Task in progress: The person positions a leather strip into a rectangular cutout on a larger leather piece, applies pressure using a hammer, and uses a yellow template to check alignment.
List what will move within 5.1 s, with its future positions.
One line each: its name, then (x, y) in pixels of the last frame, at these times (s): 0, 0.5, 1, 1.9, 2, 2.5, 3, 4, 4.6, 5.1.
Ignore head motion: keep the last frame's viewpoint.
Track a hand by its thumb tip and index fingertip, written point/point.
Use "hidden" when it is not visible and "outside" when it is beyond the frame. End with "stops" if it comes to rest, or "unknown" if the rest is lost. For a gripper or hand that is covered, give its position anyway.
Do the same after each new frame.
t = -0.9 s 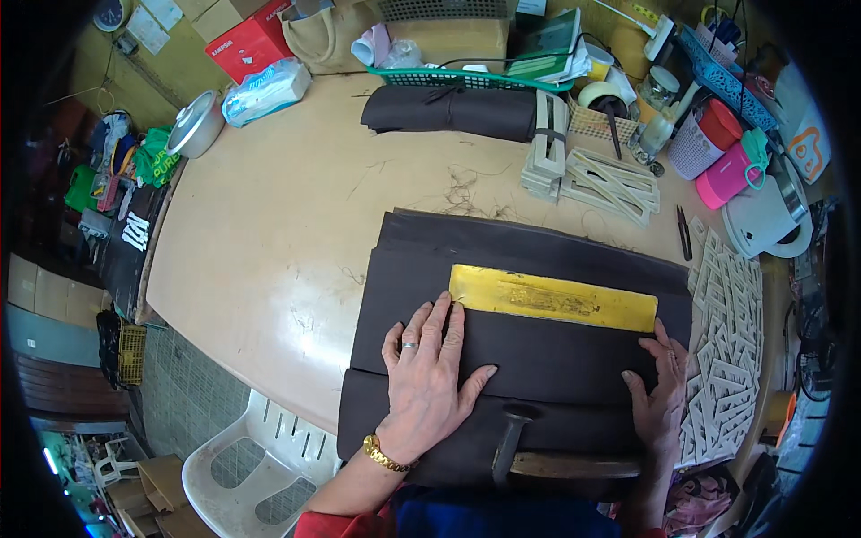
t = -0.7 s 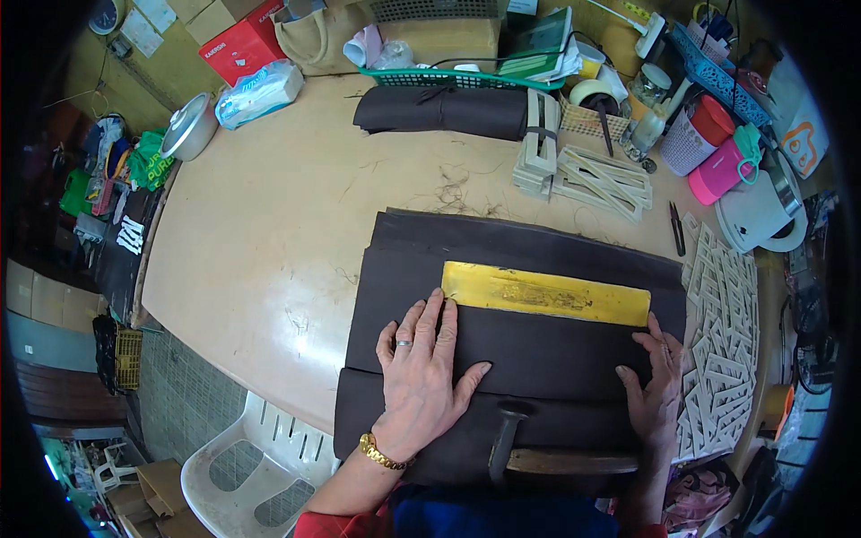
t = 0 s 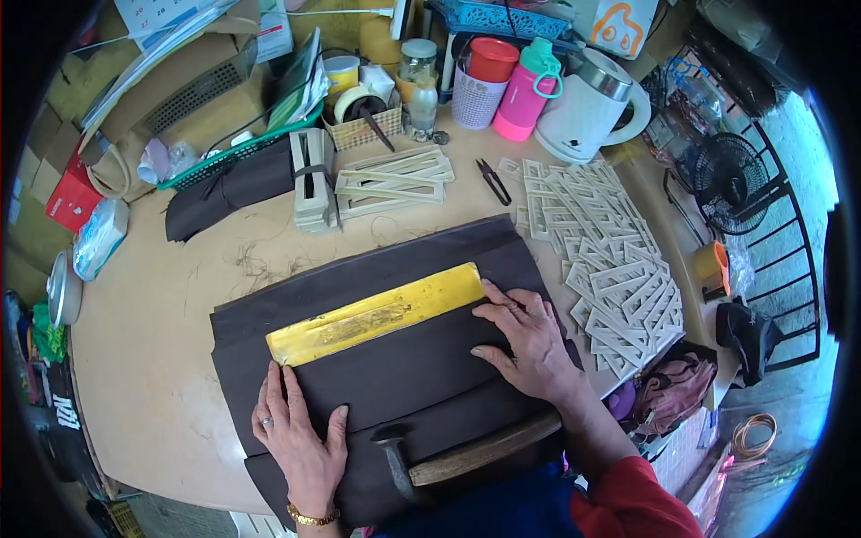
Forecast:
cream slotted leather strip: hidden hidden hidden hidden hidden (394, 126) (362, 385) (446, 464) (398, 362) (403, 375)
left hand: (342, 411)/(282, 369) (341, 409)/(281, 369) (341, 410)/(284, 368) (335, 406)/(296, 371) (329, 408)/(292, 374) (313, 404)/(295, 385) (295, 411)/(280, 387) (380, 495)/(372, 491) (324, 402)/(316, 404) (341, 408)/(332, 407)
right hand: (477, 353)/(481, 312) (475, 352)/(479, 313) (482, 353)/(484, 313) (425, 198)/(433, 187) (419, 200)/(424, 187) (438, 151)/(437, 145) (408, 347)/(404, 344) (518, 432)/(515, 431) (488, 334)/(499, 332) (465, 356)/(472, 346)

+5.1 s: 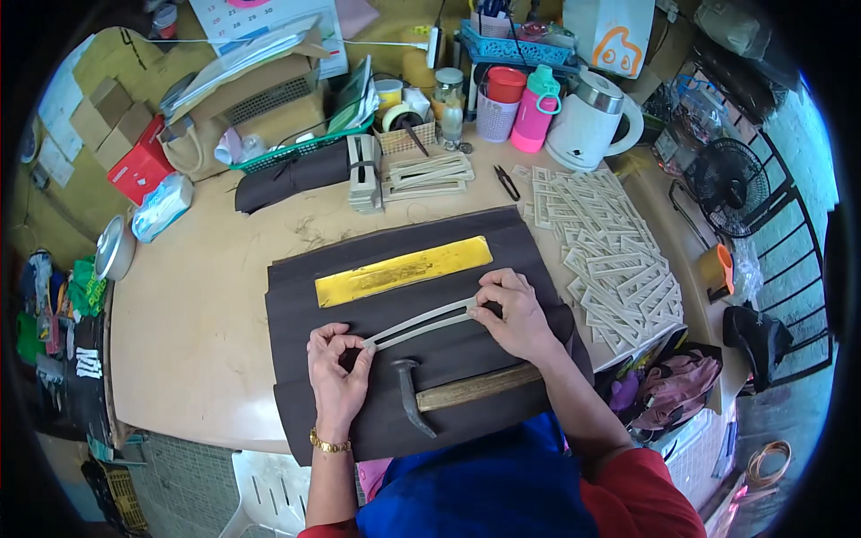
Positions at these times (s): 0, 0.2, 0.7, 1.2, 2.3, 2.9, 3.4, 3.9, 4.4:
cream slotted leather strip: (421, 323) (414, 316) (401, 308) (403, 305) (418, 316) (410, 310) stops
left hand: (367, 346)/(359, 344) (368, 350)/(361, 345) (359, 341)/(354, 338) (360, 340)/(353, 338) (362, 332)/(354, 332) (359, 328)/(355, 321) (359, 332)/(355, 317) stops
right hand: (474, 315)/(480, 305) (481, 307)/(484, 287) (498, 298)/(499, 279) (496, 300)/(497, 282) (475, 303)/(476, 293) (463, 302)/(467, 297) (461, 304)/(460, 290) (463, 304)/(462, 291) (469, 304)/(465, 289)

